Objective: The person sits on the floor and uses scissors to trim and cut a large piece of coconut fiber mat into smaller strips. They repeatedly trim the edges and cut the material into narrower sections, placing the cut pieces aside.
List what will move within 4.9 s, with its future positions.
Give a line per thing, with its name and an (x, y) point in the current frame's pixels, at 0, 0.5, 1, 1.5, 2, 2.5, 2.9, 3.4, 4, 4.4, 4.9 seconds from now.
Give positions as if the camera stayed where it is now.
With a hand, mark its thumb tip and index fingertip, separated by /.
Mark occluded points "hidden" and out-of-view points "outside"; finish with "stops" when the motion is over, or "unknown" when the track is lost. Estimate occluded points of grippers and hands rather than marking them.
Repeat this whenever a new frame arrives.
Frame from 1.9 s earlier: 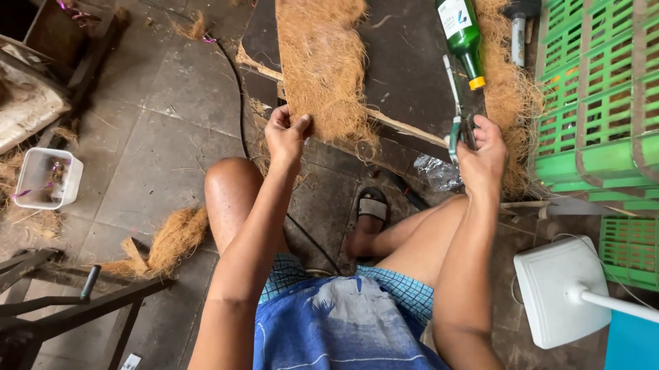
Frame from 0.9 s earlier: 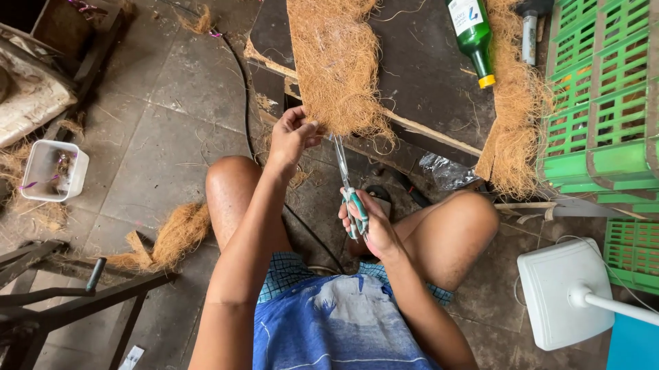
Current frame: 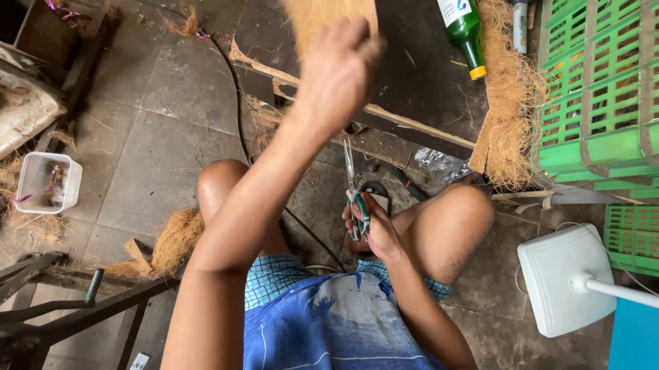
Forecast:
teal-handled scissors: (353, 191) (379, 180) (388, 167) (364, 184) (347, 168) stops
wide coconut fiber mat: (327, 18) (318, 53) (319, 67) (321, 70) (319, 68) (320, 70) stops
left hand: (350, 59)/(369, 49) (346, 122)/(351, 99) (328, 156)/(318, 153) (338, 118)/(330, 125) (340, 119)/(328, 119) (339, 123)/(328, 122) (339, 125)/(329, 125) stops
right hand: (355, 207)/(347, 200) (376, 202)/(379, 182) (385, 187)/(388, 171) (362, 203)/(362, 191) (344, 179)/(343, 171) stops

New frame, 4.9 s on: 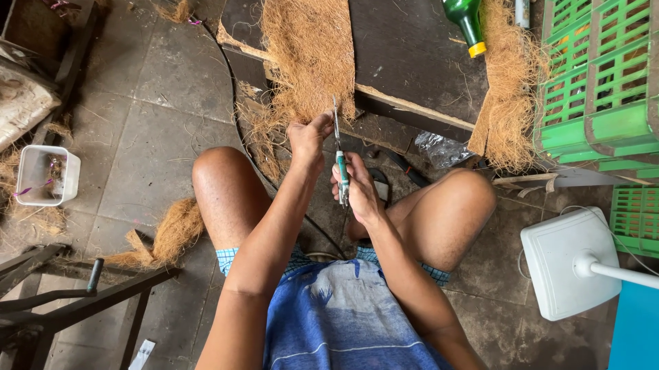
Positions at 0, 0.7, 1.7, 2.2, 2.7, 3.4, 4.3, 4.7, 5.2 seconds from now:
teal-handled scissors: (340, 153) (339, 153) (344, 158) (356, 164) (355, 168) (352, 165) (356, 163) stops
wide coconut fiber mat: (311, 58) (312, 62) (321, 73) (329, 87) (329, 91) (329, 96) (335, 100) stops
left hand: (334, 110)/(318, 114) (333, 117)/(323, 122) (306, 127)/(295, 116) (334, 133)/(328, 123) (336, 133)/(330, 127) (335, 141)/(331, 131) (324, 104)/(312, 91) (343, 117)/(333, 117) (335, 122)/(326, 121)
right hand: (336, 166)/(338, 156) (334, 168)/(337, 157) (339, 173)/(341, 163) (351, 181)/(353, 172) (349, 186)/(352, 172) (346, 184)/(349, 171) (352, 182)/(354, 174) stops

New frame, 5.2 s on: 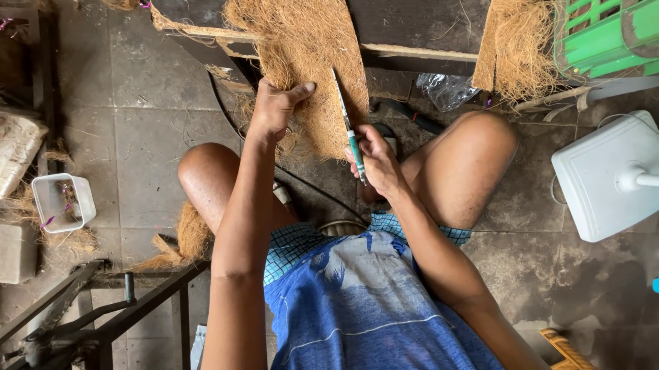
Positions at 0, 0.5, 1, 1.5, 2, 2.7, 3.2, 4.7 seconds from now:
wide coconut fiber mat: (308, 64) (311, 66) (309, 60) (316, 63) (316, 63) (320, 69) (321, 69) (318, 78)
left hand: (313, 86)/(302, 88) (315, 94)/(305, 95) (307, 67)/(277, 45) (320, 85)/(303, 67) (321, 86)/(296, 54) (330, 97)/(319, 84) (309, 86)/(282, 68) (310, 72)/(297, 57)

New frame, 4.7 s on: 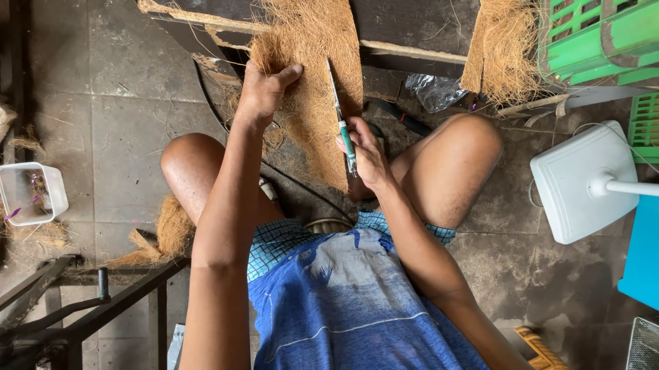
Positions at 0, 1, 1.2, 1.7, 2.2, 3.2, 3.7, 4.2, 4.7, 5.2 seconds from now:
left hand: (303, 66)/(289, 50) (302, 70)/(289, 54) (308, 77)/(300, 55) (296, 99)/(284, 57) (305, 52)/(295, 50) (306, 66)/(293, 68) (306, 68)/(293, 73) (310, 76)/(301, 79) (308, 49)/(292, 50) (310, 58)/(310, 42)

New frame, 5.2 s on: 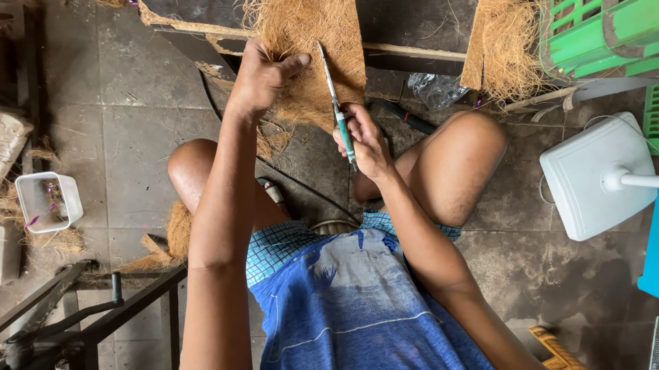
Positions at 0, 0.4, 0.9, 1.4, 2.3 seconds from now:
teal-handled scissors: (338, 108) (336, 110) (337, 109) (338, 88) (334, 78)
wide coconut fiber mat: (306, 70) (301, 69) (300, 61) (304, 56) (304, 42)
left hand: (306, 59)/(306, 43) (311, 50)/(303, 52) (308, 39)/(306, 44) (318, 42)/(303, 62) (309, 20)/(305, 14)
right hand: (338, 134)/(338, 116) (336, 135)/(337, 120) (339, 139)/(337, 122) (336, 119)/(338, 100) (336, 109)/(335, 95)

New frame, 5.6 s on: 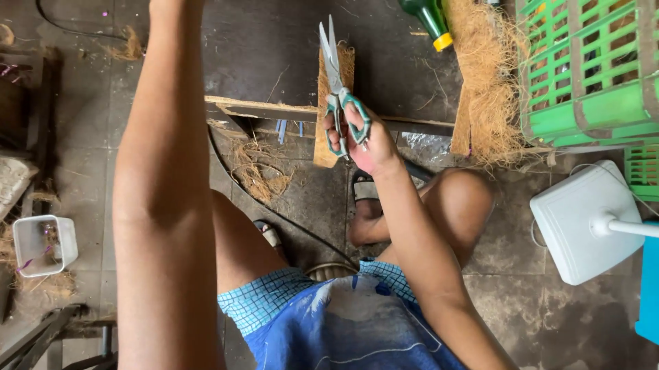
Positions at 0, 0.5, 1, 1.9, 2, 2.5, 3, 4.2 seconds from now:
teal-handled scissors: (337, 92) (403, 84) (393, 99) (371, 171) (371, 183) (361, 220) stops
narrow coconut fiber strip: (329, 108) (329, 108) (333, 89) (318, 99) (320, 105) (324, 123) (325, 126) (326, 133)
right hand: (347, 101)/(331, 101) (408, 100)/(389, 89) (391, 124)/(388, 109) (370, 195)/(371, 177) (370, 204)/(370, 188) (364, 243)/(363, 226) (357, 240)/(358, 222) (356, 239)/(358, 220)

